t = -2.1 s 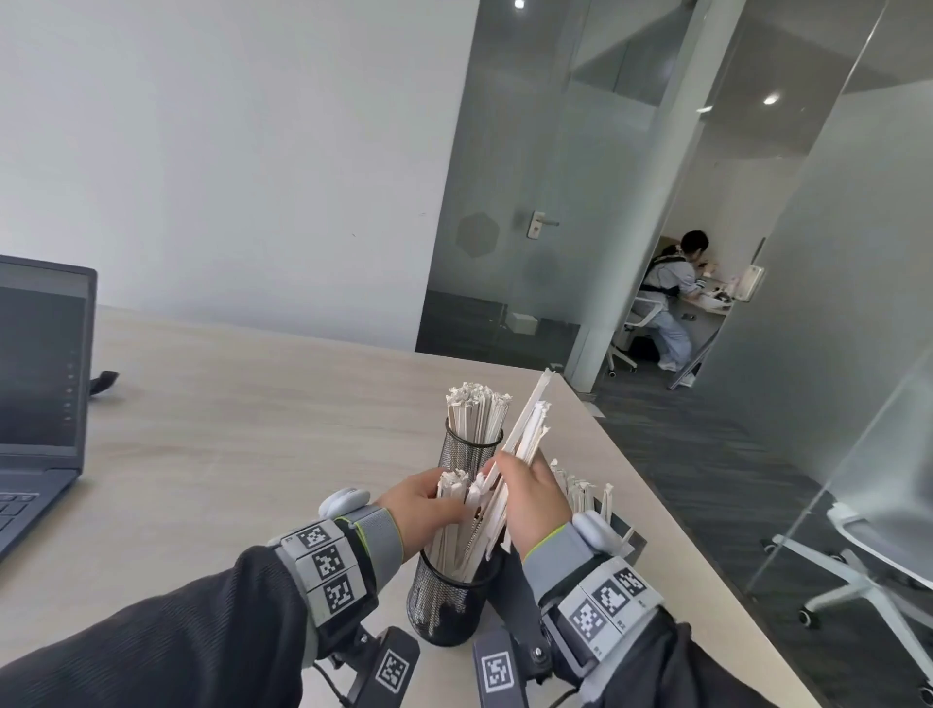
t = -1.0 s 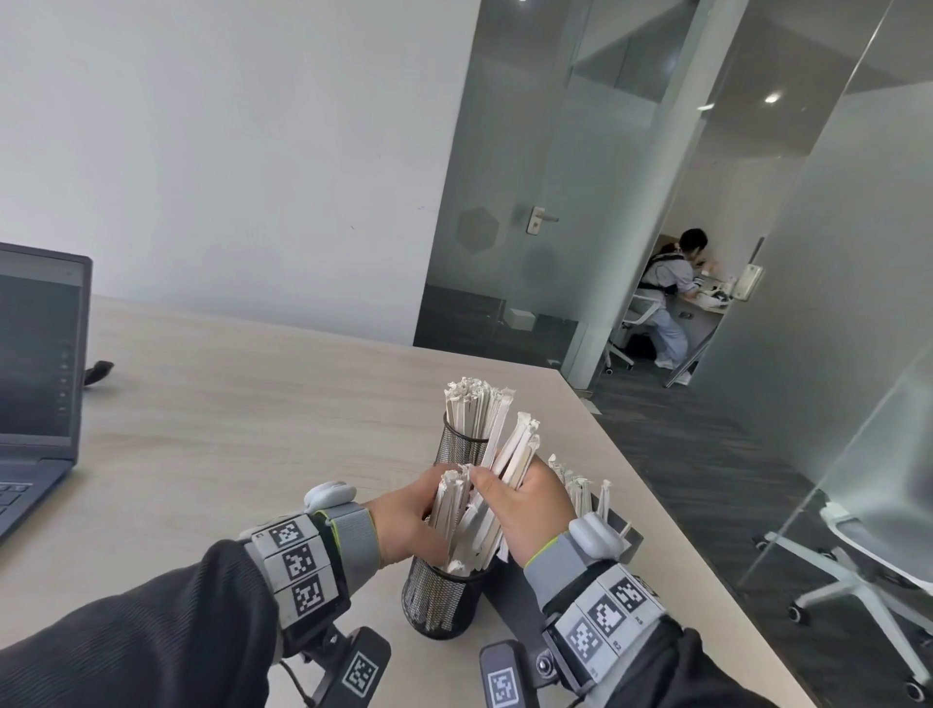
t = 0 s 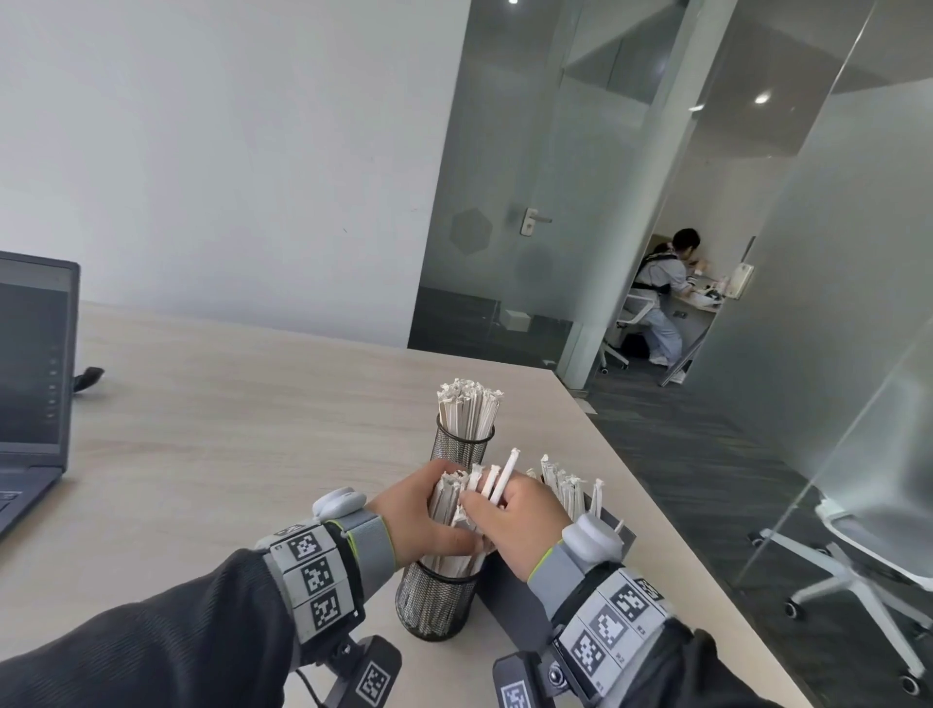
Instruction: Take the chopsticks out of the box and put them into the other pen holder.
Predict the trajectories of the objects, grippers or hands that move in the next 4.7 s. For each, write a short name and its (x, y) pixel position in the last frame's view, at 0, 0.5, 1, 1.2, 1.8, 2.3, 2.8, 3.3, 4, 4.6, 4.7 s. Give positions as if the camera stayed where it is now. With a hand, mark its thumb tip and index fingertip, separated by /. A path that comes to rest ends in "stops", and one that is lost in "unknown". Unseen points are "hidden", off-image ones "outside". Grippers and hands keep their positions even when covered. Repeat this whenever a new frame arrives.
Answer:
bunch of wrapped chopsticks: (569, 491) (569, 491) (569, 491) (569, 491) (552, 511) (535, 492) (526, 477) (524, 480) (571, 489) (627, 508) (634, 502)
left hand: (481, 545)/(473, 485) (477, 526)/(473, 493) (473, 508)/(456, 458) (470, 512)/(453, 499) (480, 516)/(463, 480) (480, 517)/(462, 484) (481, 521)/(461, 494) (481, 519)/(460, 498) (471, 510)/(459, 498) (468, 514)/(458, 505) (473, 517)/(461, 506)
right hand: (466, 493)/(470, 500) (492, 463)/(486, 459) (576, 479)/(571, 488) (595, 474)/(598, 490) (558, 497)/(580, 498) (501, 523)/(556, 493) (493, 498)/(555, 486) (514, 518)/(534, 504) (542, 474)/(543, 487) (590, 443)/(591, 447) (606, 436)/(605, 440)

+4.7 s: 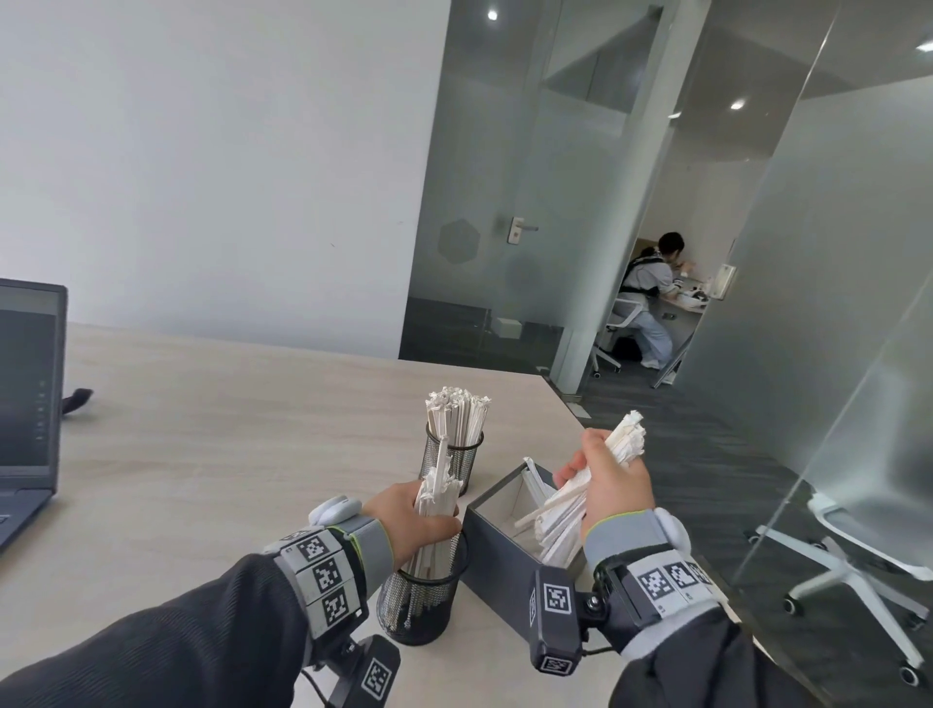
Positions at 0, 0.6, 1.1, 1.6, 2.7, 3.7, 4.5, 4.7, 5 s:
bunch of wrapped chopsticks: (586, 491) (510, 487) (475, 480) (466, 477) hidden hidden hidden hidden hidden
left hand: (462, 522)/(450, 512) (453, 488)/(446, 478) (452, 547)/(441, 495) (458, 530)/(457, 480) (450, 529)/(452, 504) (457, 539)/(451, 476) (457, 539)/(456, 468) (465, 537)/(459, 469) (459, 530)/(450, 477)
right hand: (587, 437)/(586, 440) (530, 426)/(522, 437) (465, 437)/(463, 469) (443, 446)/(436, 454) (423, 493)/(399, 453) (460, 501)/(442, 459) (468, 490)/(479, 500) (459, 510)/(450, 509) (555, 469)/(542, 462)

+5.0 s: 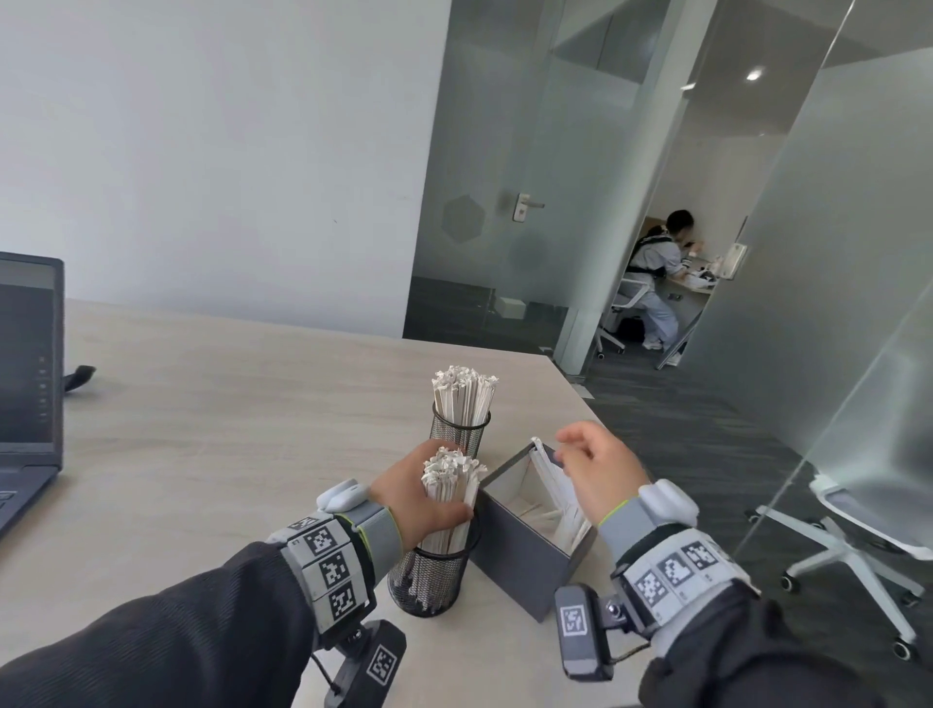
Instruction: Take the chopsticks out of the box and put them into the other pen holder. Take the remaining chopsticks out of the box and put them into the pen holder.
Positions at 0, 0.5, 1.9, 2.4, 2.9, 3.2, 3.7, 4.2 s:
black mesh pen holder: (430, 574) (412, 540) (400, 509) stops
gray open box: (534, 531) (534, 531) (613, 562) (594, 568) (570, 557) (564, 552) (576, 565) (577, 565)
bunch of wrapped chopsticks: (554, 511) (554, 511) (554, 511) (554, 511) (554, 511) (554, 511) (572, 578) (574, 568)
left hand: (468, 510)/(459, 456) (446, 480)/(431, 432) (534, 527)/(480, 477) (545, 539)/(479, 474) (537, 530)/(477, 470) (538, 527)/(476, 472) (543, 539)/(478, 468) (535, 546)/(480, 464)
right hand: (566, 450)/(552, 442) (563, 484)/(560, 484) (620, 533)/(595, 486) (611, 514)/(589, 509) (616, 509)/(611, 503) (632, 519)/(610, 517) (536, 535)/(547, 533) (553, 493)/(575, 507)

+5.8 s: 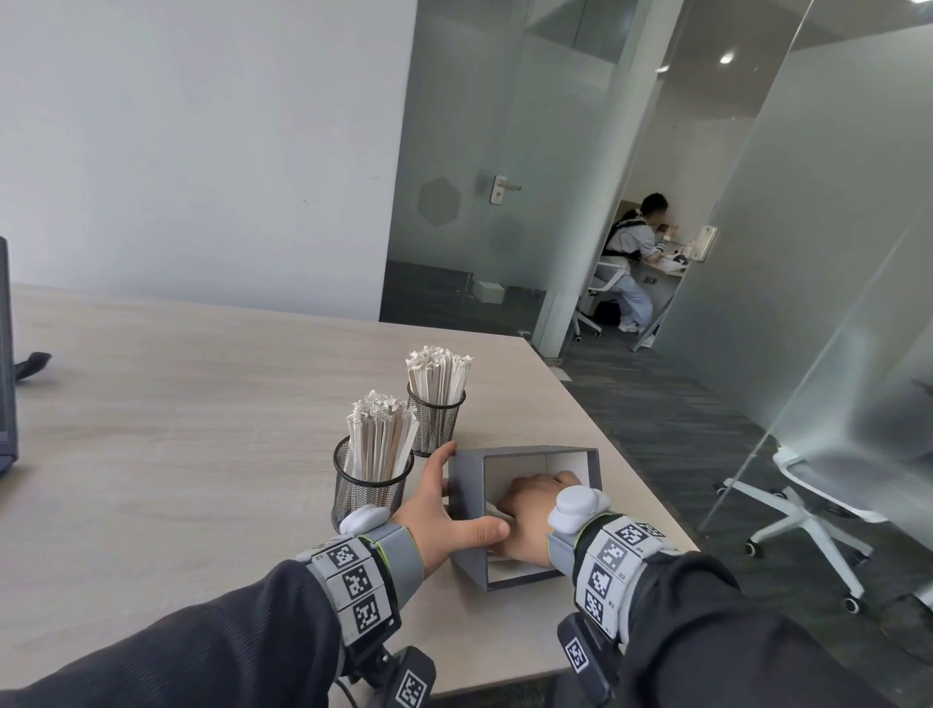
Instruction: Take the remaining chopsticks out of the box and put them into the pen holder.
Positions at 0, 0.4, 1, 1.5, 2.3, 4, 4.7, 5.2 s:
gray open box: (525, 514) (529, 517) (519, 498) (522, 498) (506, 485) (524, 485) stops
bunch of wrapped chopsticks: (503, 517) (505, 526) (510, 531) (517, 532) (533, 504) (424, 536) (434, 546) (424, 544)
left hand: (506, 533)/(456, 442) (510, 542)/(460, 440) (501, 507)/(451, 434) (501, 506)/(451, 434) (484, 480)/(451, 446) (475, 520)/(471, 515) (477, 462)/(484, 495) (462, 512)/(456, 506)
right hand: (486, 528)/(496, 518) (490, 544)/(500, 517) (507, 541)/(518, 543) (498, 545)/(531, 553) (557, 524)/(552, 513) (394, 537)/(398, 486) (417, 537)/(415, 526) (414, 548)/(404, 529)

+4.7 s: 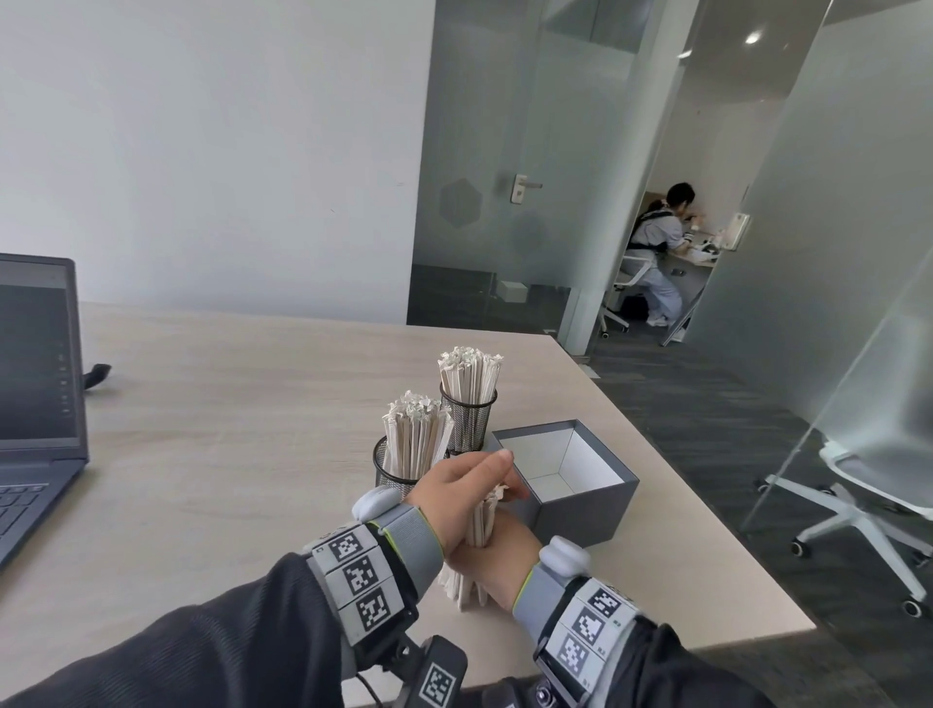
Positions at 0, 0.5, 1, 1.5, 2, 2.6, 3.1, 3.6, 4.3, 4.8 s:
black mesh pen holder: (405, 473) (405, 473) (406, 486) (406, 500) (414, 521) (416, 513) (413, 520) (413, 498) (402, 437) (406, 429)
bunch of wrapped chopsticks: (475, 540) (465, 539) (459, 513) (500, 410) (445, 433) (432, 447) hidden hidden hidden hidden
left hand: (515, 457)/(523, 489) (502, 507)/(495, 501) (472, 464)/(462, 439) (431, 480)/(404, 415) (443, 496)/(432, 459) (447, 473)/(434, 408) (438, 482)/(429, 403) (436, 487)/(417, 445) (428, 417)/(391, 389) (429, 408)/(391, 384)
right hand: (457, 532)/(455, 522) (454, 543)/(443, 525) (419, 506)/(421, 504) (471, 386)/(482, 429) (415, 423)/(444, 454) (424, 419)/(442, 390) (416, 454)/(416, 402) (517, 461)/(543, 484) (521, 446)/(569, 476) (521, 431)/(560, 466)

